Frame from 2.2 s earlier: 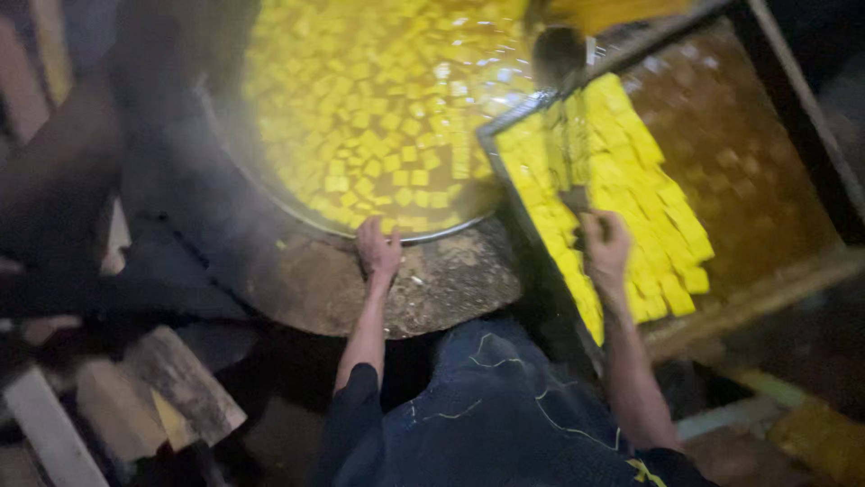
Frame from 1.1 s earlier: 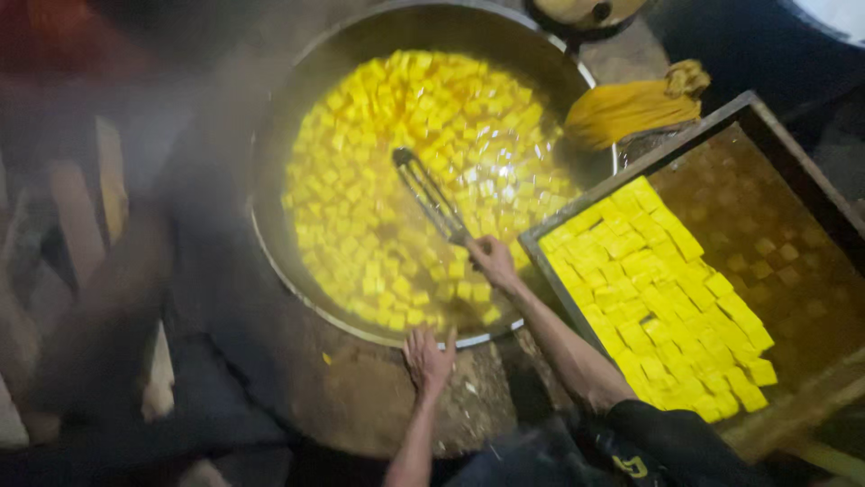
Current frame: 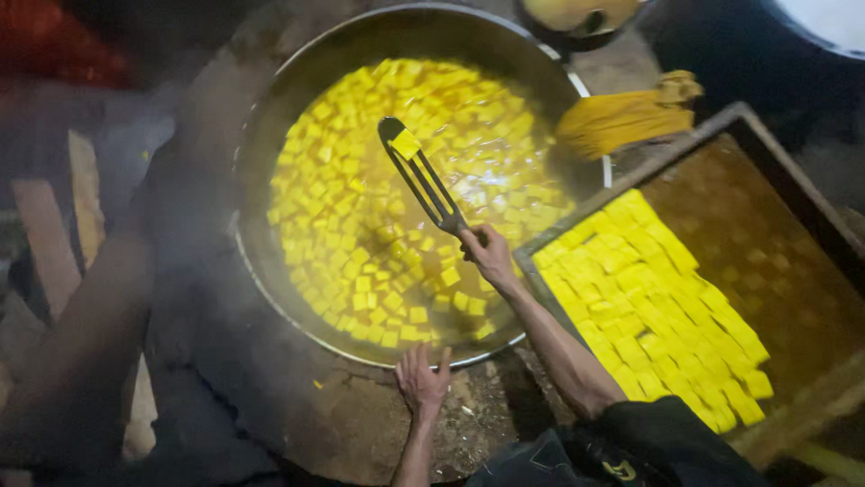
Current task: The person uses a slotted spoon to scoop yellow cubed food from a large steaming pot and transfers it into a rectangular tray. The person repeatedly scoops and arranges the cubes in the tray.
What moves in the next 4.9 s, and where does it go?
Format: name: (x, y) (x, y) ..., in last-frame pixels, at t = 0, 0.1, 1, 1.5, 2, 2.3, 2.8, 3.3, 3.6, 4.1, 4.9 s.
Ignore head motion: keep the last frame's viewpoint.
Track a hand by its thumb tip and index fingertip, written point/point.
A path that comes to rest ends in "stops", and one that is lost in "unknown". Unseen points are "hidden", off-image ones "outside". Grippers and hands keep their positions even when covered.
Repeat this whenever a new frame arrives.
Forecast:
dark slotted spoon: (428, 185) (460, 182) (837, 415) (847, 417) outside (816, 452) (775, 389) (732, 314) (710, 290) (506, 241) (450, 233)
yellow tofu cube: (404, 143) (440, 137) (760, 353) (751, 366) (753, 364) (753, 364) hidden hidden hidden hidden hidden
left hand: (448, 351)/(426, 341) (445, 344)/(422, 334) (695, 360)/(695, 338) (752, 415)/(757, 382) (633, 404)/(622, 377) (503, 367)/(482, 350) (504, 348)/(485, 327) (463, 358)/(442, 342) (462, 354)/(442, 338) (460, 357)/(434, 341) (458, 371)/(429, 352)
right hand: (461, 230)/(461, 233) (502, 234)/(498, 236) outside outside outside outside (807, 463)/(825, 471) (761, 387)/(774, 390) (735, 354)/(744, 359) (552, 298)/(553, 301) (492, 288)/(494, 288)

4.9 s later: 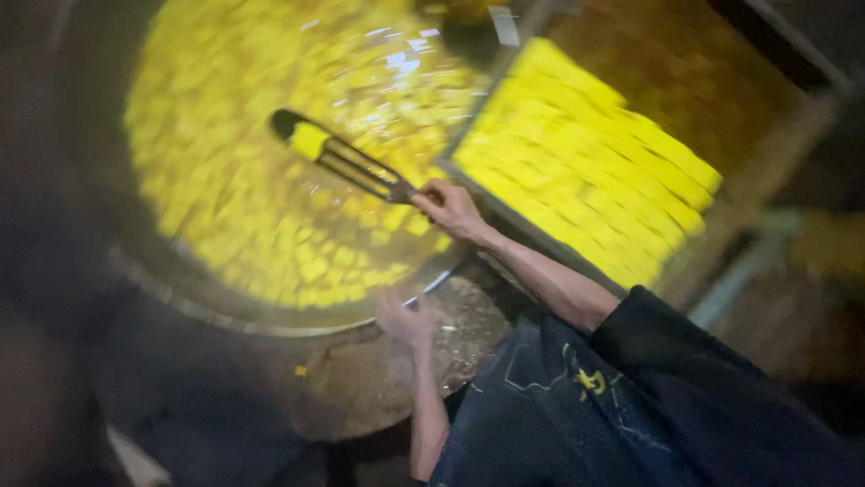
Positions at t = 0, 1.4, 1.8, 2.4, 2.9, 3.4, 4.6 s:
dark slotted spoon: (347, 160) (775, 263) (765, 229) (702, 206) (642, 169) (601, 119) (373, 220)
yellow tofu cube: (308, 139) hidden (717, 185) stops
left hand: (421, 290)/(386, 285) (716, 199)/(731, 186) (566, 202)/(557, 180) (485, 251)/(472, 239) (457, 264)/(441, 253) (433, 275)/(415, 267) (405, 272)/(385, 274)
right hand: (416, 200)/(420, 198) (772, 323)/(768, 327) (776, 304)/(773, 304) (751, 269)/(755, 266) (682, 219)/(692, 216) (644, 179)/(652, 176) (390, 232)/(406, 239)

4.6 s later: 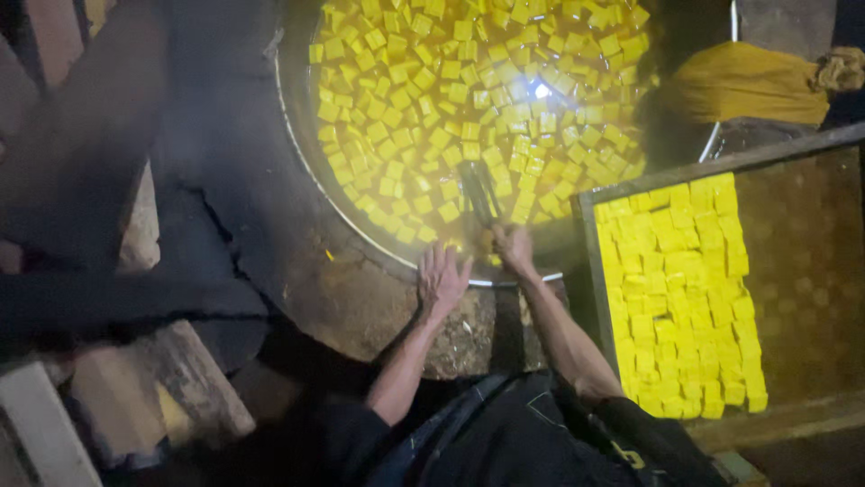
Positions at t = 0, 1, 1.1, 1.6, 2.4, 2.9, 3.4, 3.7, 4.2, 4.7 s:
dark slotted spoon: (481, 198) (507, 111) (511, 139) (467, 159) (735, 212) (802, 246) (777, 254) (800, 194) (498, 210) (472, 148)
scoop of yellow tofu cubes: hidden (510, 80) (511, 115) (459, 146) (721, 182) (741, 205) (742, 206) (745, 207) (752, 211) (752, 211)
left hand: (472, 258)/(453, 245) (474, 266)/(458, 254) (475, 267)/(459, 253) (475, 267)/(460, 255) (626, 282)/(630, 255) (655, 293)/(656, 262) (654, 290)/(651, 264) (655, 293)/(654, 265) (455, 265)/(431, 238) (460, 273)/(437, 248)
right hand: (488, 218)/(490, 234) (509, 170)/(513, 172) (519, 193)/(523, 196) (476, 183)/(487, 187) (732, 285)/(736, 286) (785, 295)/(799, 302) (765, 301)/(783, 305) (743, 272)/(751, 275) (516, 237)/(532, 241) (480, 173)/(495, 173)

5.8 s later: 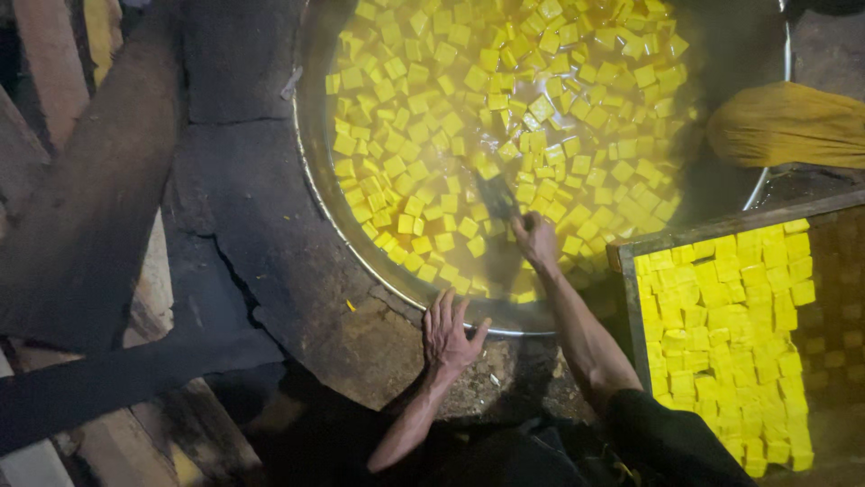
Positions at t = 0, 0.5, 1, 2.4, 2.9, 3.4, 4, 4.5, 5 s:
dark slotted spoon: (496, 193) (453, 141) (502, 216) (838, 374) (845, 375) (827, 432) (854, 399) outside outside
scoop of yellow tofu cubes: (485, 165) (444, 122) (497, 200) (864, 363) (828, 349) (832, 366) (827, 352) (803, 344) (803, 345)
left hand: (487, 323)/(464, 295) (486, 323)/(464, 297) (489, 322)/(468, 296) (643, 356)/(642, 330) (695, 378)/(693, 343) (682, 373)/(679, 341) (791, 358)/(821, 338) (822, 339)/(853, 334) (814, 341)/(853, 334)
right hand: (509, 215)/(520, 218) (481, 183)/(485, 191) (528, 256)/(528, 268) (825, 438)/(828, 437) (815, 427)/(835, 434) outside (826, 453)/(838, 458) outside outside

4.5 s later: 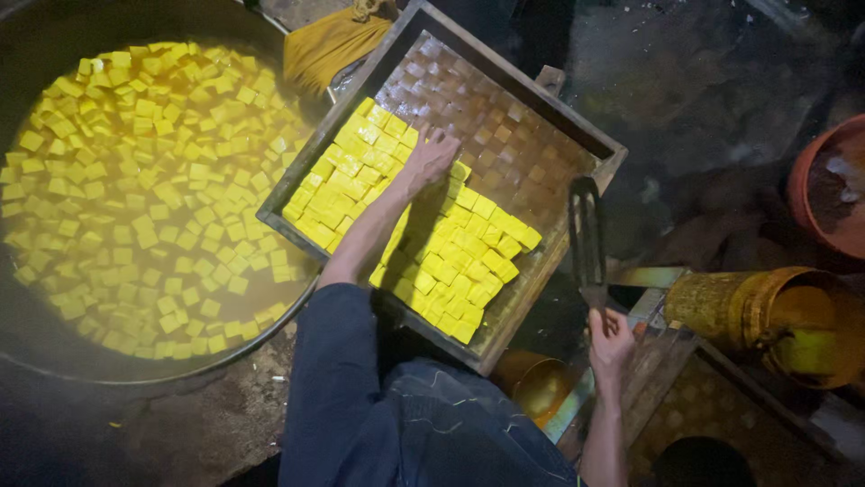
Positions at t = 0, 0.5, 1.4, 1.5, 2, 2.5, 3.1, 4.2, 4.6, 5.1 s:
dark slotted spoon: (588, 245) (598, 278) (606, 264) (591, 254) (240, 224) (205, 242) (174, 208) (75, 214) (309, 172) (546, 211)
scoop of yellow tofu cubes: hidden hidden hidden hidden hidden hidden (117, 186) (35, 202) (266, 150) (520, 182)
left hand: (455, 156)/(466, 136) (453, 161)/(466, 136) (447, 230)/(453, 203) (414, 245)/(411, 220) (209, 335)/(187, 333) (238, 340)/(221, 341) (250, 344)/(235, 343) (243, 339)/(227, 342) (232, 341)/(214, 333) (267, 290)/(252, 283)
right hand: (595, 314)/(599, 310) (597, 337)/(603, 334) (605, 330)/(607, 331) (592, 317)/(591, 320) (309, 266)/(316, 271) (232, 259)/(251, 270) (213, 244)/(231, 246) (138, 232)/(158, 235) (373, 215)/(377, 210) (580, 253)/(592, 248)

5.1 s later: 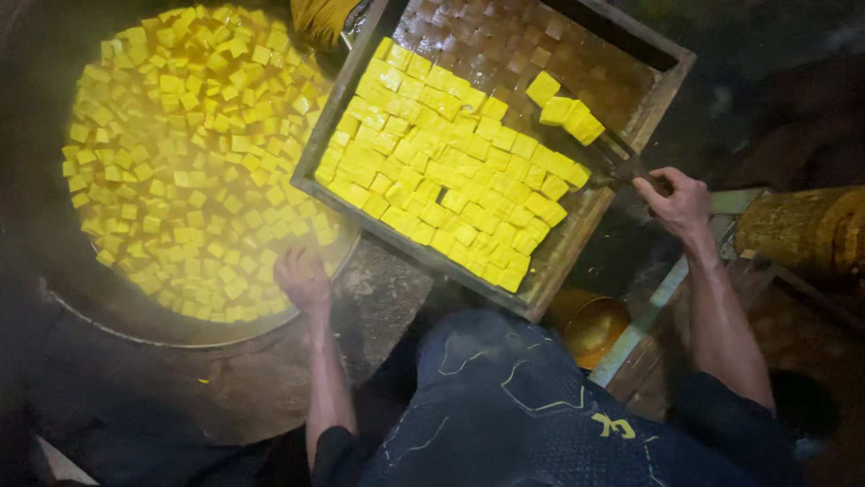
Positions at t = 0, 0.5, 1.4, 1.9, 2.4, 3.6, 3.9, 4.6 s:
dark slotted spoon: (596, 139) (586, 131) (590, 126) (597, 136) (641, 162) (644, 169) (493, 122) (275, 231)
scoop of yellow tofu cubes: (565, 110) (543, 133) stops
left hand: (314, 251)/(300, 246) (409, 175)/(396, 163) (471, 157)/(462, 138) (482, 96)/(499, 67) (493, 81)/(502, 61) (417, 174)/(409, 158) (285, 272)/(263, 271) (294, 296)/(283, 294)
right hand: (637, 183)/(651, 176) (634, 183)/(653, 177) (646, 174)/(666, 167) (644, 191)/(660, 181) (674, 224)/(690, 217) (663, 240)/(667, 236) (530, 199)/(537, 194) (297, 243)/(319, 247)

